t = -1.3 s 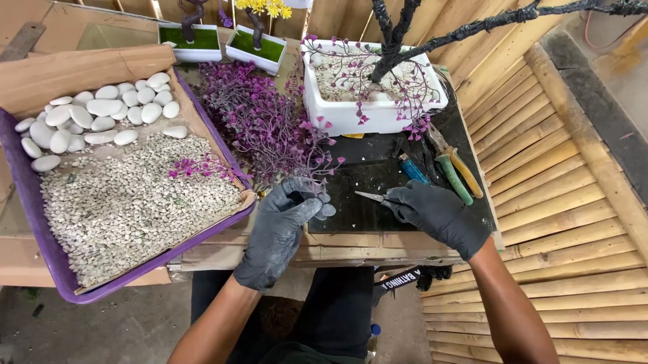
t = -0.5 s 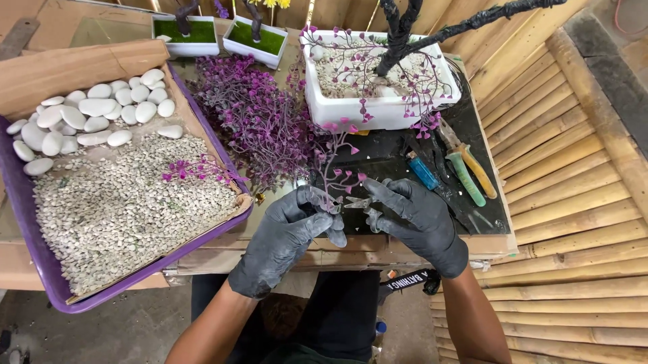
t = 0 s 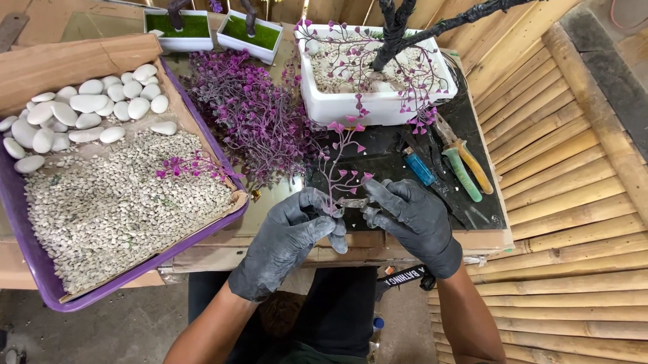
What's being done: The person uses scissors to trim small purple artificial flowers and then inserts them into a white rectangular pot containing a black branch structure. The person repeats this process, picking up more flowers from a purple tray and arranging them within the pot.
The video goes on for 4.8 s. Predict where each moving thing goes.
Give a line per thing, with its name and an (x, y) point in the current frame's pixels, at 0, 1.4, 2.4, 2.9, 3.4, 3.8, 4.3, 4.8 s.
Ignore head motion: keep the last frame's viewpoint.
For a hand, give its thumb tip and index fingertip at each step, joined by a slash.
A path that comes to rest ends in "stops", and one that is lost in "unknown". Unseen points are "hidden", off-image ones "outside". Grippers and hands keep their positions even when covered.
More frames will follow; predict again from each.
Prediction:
small metal scissors: (362, 204) (363, 215) (357, 218) (364, 220) (368, 221) (364, 232) stops
purple artificial flower sprig: (337, 165) (326, 167) (325, 168) (320, 170) (316, 184) (311, 197) stops
left hand: (345, 222)/(341, 207) (339, 206)/(339, 199) (339, 206)/(341, 202) (336, 210)/(339, 201) (339, 214)/(340, 205) stops
right hand: (375, 214)/(368, 184) (366, 230)/(369, 194) (364, 233)/(363, 202) (366, 239)/(370, 202) (371, 243)/(371, 209) (374, 254)/(371, 218) (366, 253)/(366, 216) (364, 251)/(366, 218)

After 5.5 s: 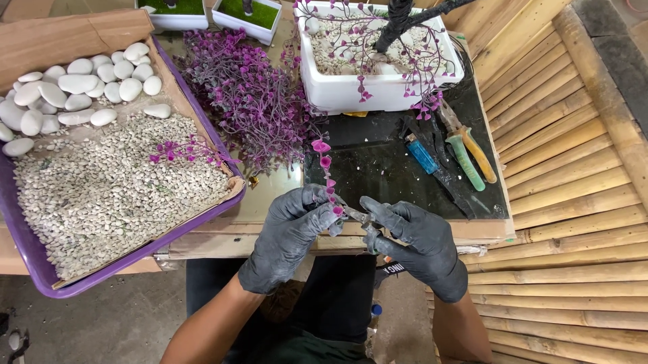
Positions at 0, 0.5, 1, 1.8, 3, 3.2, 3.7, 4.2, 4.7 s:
purple artificial flower sprig: (328, 177) (335, 174) (339, 174) (343, 173) (342, 167) (342, 167) (344, 164) (335, 158) (332, 157)

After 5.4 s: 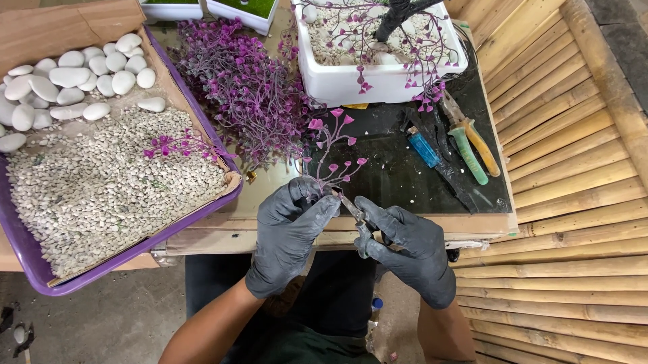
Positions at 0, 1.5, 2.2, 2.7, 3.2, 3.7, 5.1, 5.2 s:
small metal scissors: (359, 217) (368, 219) (373, 219) (375, 234) (391, 200) (386, 178) (414, 209) (394, 216)
purple artificial flower sprig: (331, 152) (331, 161) (326, 171) (310, 226) (349, 167) (364, 198) (362, 174) (354, 169)
left hand: (336, 213)/(343, 200) (337, 207)/(339, 196) (340, 205)/(342, 198) (342, 219)/(342, 206) (340, 221)/(345, 211) (345, 209)/(334, 195) (339, 195)/(334, 190) (334, 197)/(329, 189)
right hand: (365, 240)/(369, 205) (372, 242)/(376, 207) (373, 243)/(379, 204) (378, 252)/(381, 214) (385, 220)/(395, 180) (392, 204)/(386, 175) (378, 230)/(403, 189) (364, 239)/(384, 199)

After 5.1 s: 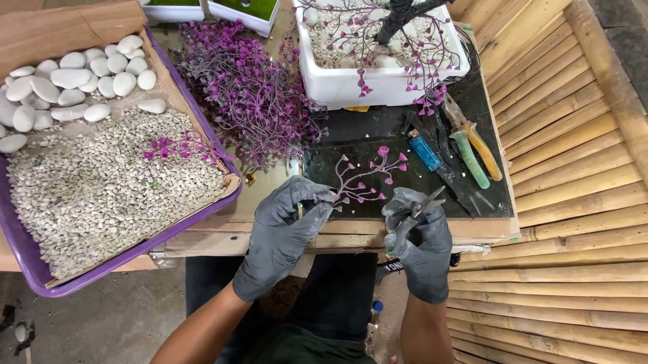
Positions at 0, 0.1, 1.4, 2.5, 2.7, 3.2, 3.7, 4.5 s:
small metal scissors: (415, 213) (395, 221) (353, 222) (349, 229) (348, 229) (348, 231) (350, 234) (359, 234)
purple artificial flower sprig: (362, 178) (355, 173) (332, 168) (323, 166) (323, 166) (326, 168) (330, 170) (319, 168)
left hand: (339, 199)/(334, 194) (335, 201)/(329, 192) (325, 207)/(321, 193) (319, 213)/(311, 197) (320, 213)/(310, 195) (323, 216)/(316, 209) (321, 216)/(318, 208) (316, 218)/(310, 207)
right hand: (378, 234)/(404, 194) (365, 244)/(385, 203) (353, 236)/(356, 207) (352, 244)/(351, 211) (350, 248)/(352, 212) (353, 250)/(350, 215) (352, 247)/(350, 219) (358, 254)/(354, 215)

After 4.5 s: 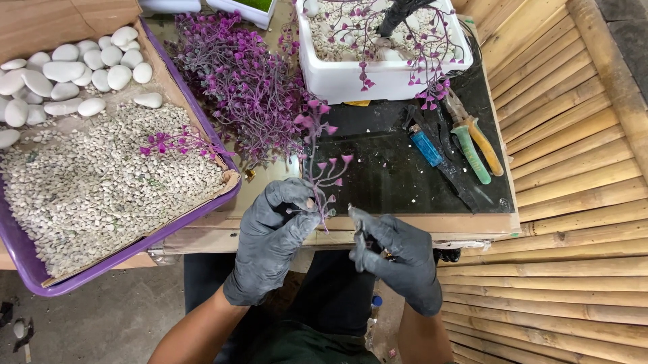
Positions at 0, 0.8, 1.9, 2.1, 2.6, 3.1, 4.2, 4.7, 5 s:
small metal scissors: (359, 231) (354, 247) (357, 246) (357, 246) (373, 231) (376, 229) (393, 214) (381, 228) (363, 222)
purple artificial flower sprig: (320, 164) (325, 175) (332, 179) (333, 180) (333, 172) (314, 157) (357, 180) (354, 178) (350, 199)
left hand: (317, 215)/(310, 204) (325, 223)/(321, 222) (327, 230)/(321, 224) (329, 231)/(322, 223) (325, 213)/(327, 206) (330, 208)/(334, 196) (330, 229)/(338, 198) (330, 217)/(333, 183) (320, 219)/(328, 191)
right hand: (358, 251)/(355, 212) (347, 272)/(352, 229) (355, 269)/(354, 228) (357, 267)/(354, 228) (363, 254)/(370, 214) (367, 248)/(373, 209) (366, 233)/(380, 198) (365, 239)/(377, 203) (370, 234)/(374, 200)

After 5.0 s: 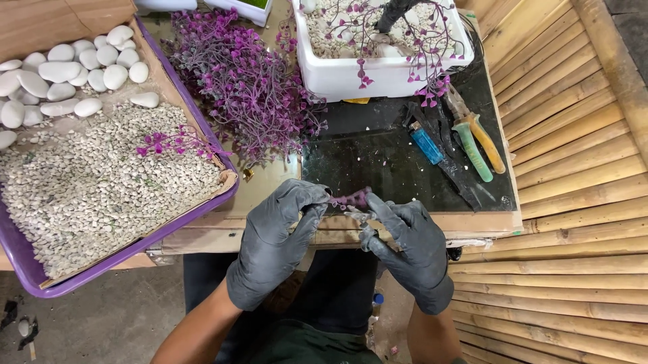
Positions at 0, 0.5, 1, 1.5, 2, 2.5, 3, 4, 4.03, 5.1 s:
small metal scissors: (362, 221) (361, 222) (359, 222) (359, 221) (359, 224) (369, 225) (354, 235) (355, 230) (356, 230) (363, 238)
left hand: (318, 220)/(326, 191) (320, 208)/(323, 194) (321, 207)/(322, 194) (321, 210)/(321, 191) (321, 211)/(326, 194) (320, 212)/(321, 196) (315, 210)/(319, 198) (319, 217)/(325, 202) (320, 217)/(325, 202) (319, 221)/(333, 208)
right hand: (369, 233)/(373, 200) (369, 239)/(376, 205) (366, 242)/(374, 207) (364, 240)/(372, 207) (364, 240)/(367, 210) (378, 249)/(380, 213) (356, 263)/(364, 224) (366, 251)/(362, 219) (367, 250)/(363, 219) (375, 250)/(368, 223)

